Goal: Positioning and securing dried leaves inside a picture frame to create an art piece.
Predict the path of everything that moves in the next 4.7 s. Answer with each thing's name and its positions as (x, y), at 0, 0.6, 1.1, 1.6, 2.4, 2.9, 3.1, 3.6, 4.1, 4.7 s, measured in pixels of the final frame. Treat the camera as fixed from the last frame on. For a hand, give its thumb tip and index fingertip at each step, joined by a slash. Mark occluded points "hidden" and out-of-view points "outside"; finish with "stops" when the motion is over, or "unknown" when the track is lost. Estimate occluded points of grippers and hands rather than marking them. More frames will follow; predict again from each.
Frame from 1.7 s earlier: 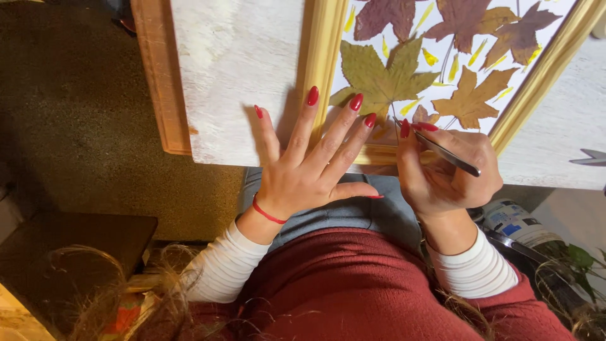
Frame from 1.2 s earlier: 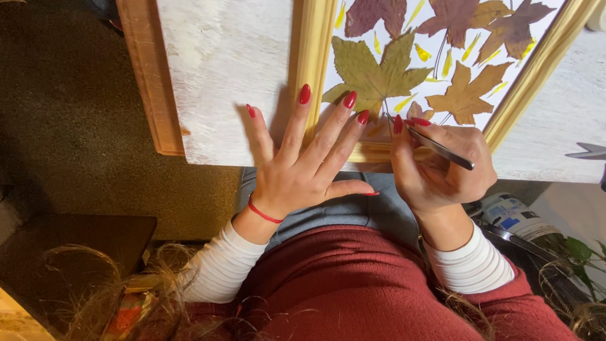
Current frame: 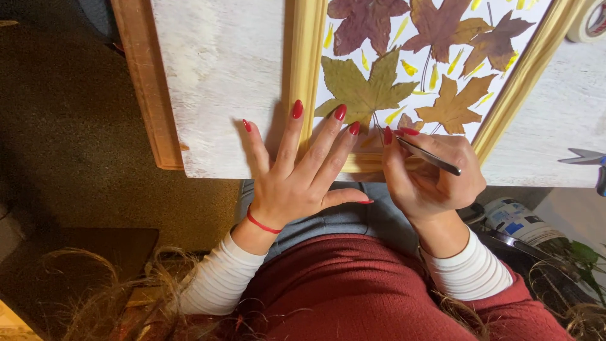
metal tweezers: (428, 156) (411, 170) (361, 152) (364, 153) (369, 152) (374, 148) (369, 142) outside (490, 140) (571, 280)
roll of white tape: (591, 19) (591, 19) (591, 19) (591, 19) (591, 19) (591, 19) (591, 19) (591, 19) (477, 147) (528, 297)
left hand: (368, 197)/(351, 124) (365, 204)/(344, 132) (365, 201)/(339, 140) (362, 203)/(346, 137) (361, 203)/(340, 134) (362, 201)/(337, 134) (361, 199)/(342, 129) (349, 191)/(330, 142) (391, 241)/(412, 213) (472, 286)/(511, 283)
right hand: (397, 134)/(416, 134) (401, 164)/(403, 137) (369, 159)/(359, 106) (365, 162)/(358, 111) (367, 161)/(364, 110) (370, 155)/(368, 104) (368, 154)/(367, 102) outside (477, 159)/(491, 146) (506, 283)/(560, 252)

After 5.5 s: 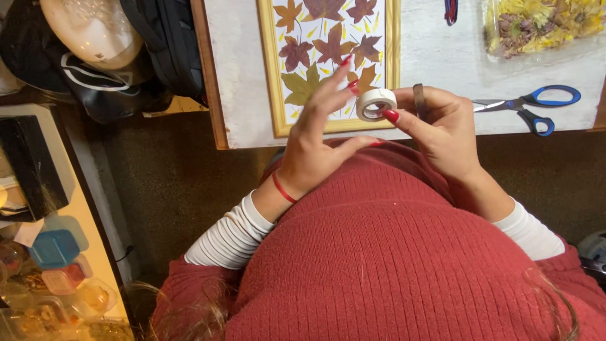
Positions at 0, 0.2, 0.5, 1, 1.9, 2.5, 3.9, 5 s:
metal tweezers: (419, 100) (407, 107) (413, 123) (390, 142) (369, 153) (377, 144) (270, 87) (279, 83)
roll of white tape: (376, 105) (375, 113) (375, 122) (375, 160) (368, 167) (371, 166) hidden (300, 156)
left hand: (371, 136)/(353, 92) (369, 128)/(369, 110) (368, 132)/(371, 112) (369, 153)/(385, 140) (378, 185)/(377, 144) (379, 184)/(378, 144) (314, 161)/(315, 139) (317, 163)/(316, 140)
right hand: (391, 115)/(386, 99) (392, 114)/(388, 102) (389, 131)/(400, 108) (397, 154)/(389, 142) (385, 170)/(384, 154) (392, 160)/(392, 151) (344, 112)/(350, 96) (343, 114)/(351, 99)

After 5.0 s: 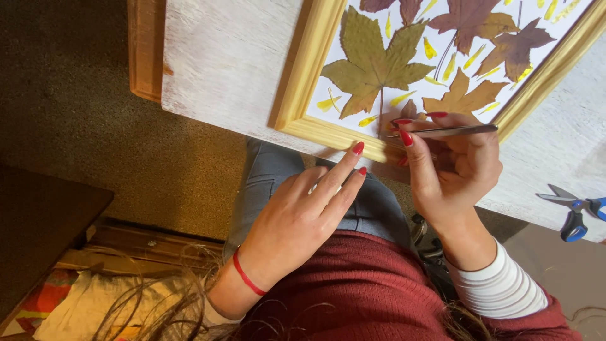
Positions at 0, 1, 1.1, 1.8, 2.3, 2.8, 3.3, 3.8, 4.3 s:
metal tweezers: (445, 132) (591, 104) (585, 109) (573, 112) stops
roll of white tape: (317, 188) (445, 288) (447, 283) (464, 279) (459, 269) (465, 267) (457, 265) (458, 272) (460, 267)
blue and black scissors: (578, 206) (578, 206) (578, 206) (593, 192) (583, 201) (557, 247) (525, 232) (506, 230) (502, 224)
left hand: (336, 205)/(355, 170) (433, 303)/(467, 268) (436, 299)/(470, 266) (447, 290)/(490, 267) (443, 278)/(487, 254) (451, 277)/(488, 254) (435, 269)/(486, 255) (440, 275)/(496, 256) (442, 272)/(491, 250)
right hand: (411, 136)/(441, 123) (591, 123)/outside (580, 133)/(603, 130) (604, 228)/outside (574, 239)/outside (562, 292)/outside (564, 286)/(579, 238) (542, 284)/(553, 234) (537, 279)/(546, 233)

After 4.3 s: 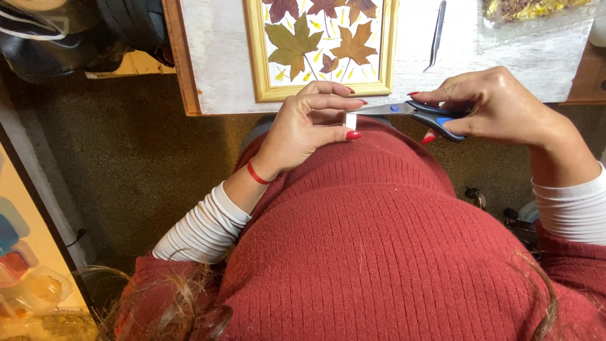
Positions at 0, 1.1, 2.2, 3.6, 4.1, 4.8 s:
roll of white tape: (350, 121) hidden (419, 5) stops
blue and black scissors: (402, 108) (505, 63) (494, 56) (505, 62) stops
small piece of tape: hidden hidden hidden (330, 50) (405, 36) (389, 40)
left hand: (351, 134)/(359, 104) (407, 21)/outside (317, 94)/(312, 50) (284, 74)/(297, 25) (375, 48)/(399, 28) (373, 50)/(394, 32)
right hand: (444, 129)/(418, 95) (514, 98)/(526, 59) (511, 82)/(518, 65) (340, 58)/(338, 51) (420, 44)/(412, 36) (406, 41)/(396, 42)

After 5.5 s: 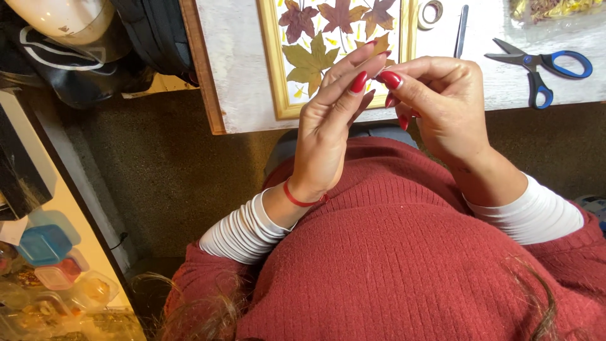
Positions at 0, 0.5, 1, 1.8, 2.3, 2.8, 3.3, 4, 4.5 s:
left hand: (357, 87)/(377, 72) (361, 87)/(380, 69) (363, 85)/(381, 67) (360, 83)/(377, 67) (361, 83)/(377, 65) (361, 83)/(377, 65) (364, 82)/(379, 64) (371, 79)/(385, 61) (379, 83)/(392, 66)

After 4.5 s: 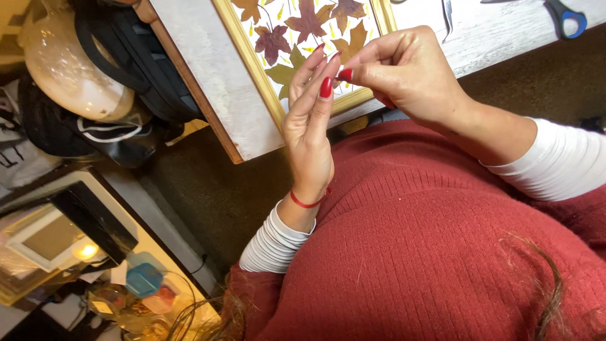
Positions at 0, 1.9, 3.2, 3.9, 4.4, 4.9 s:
metal tweezers: (447, 13) hidden (394, 32) (392, 33) (385, 34) (375, 33)
left hand: (326, 89)/(336, 67) (311, 86)/(323, 84) (314, 89)/(334, 73) (315, 91)/(336, 67) (319, 90)/(337, 61) (315, 88)/(334, 56)
right hand: (350, 69)/(347, 74) outside (369, 55)/(377, 37) (366, 57)/(376, 36) (363, 50)/(373, 35) (359, 49)/(367, 36)

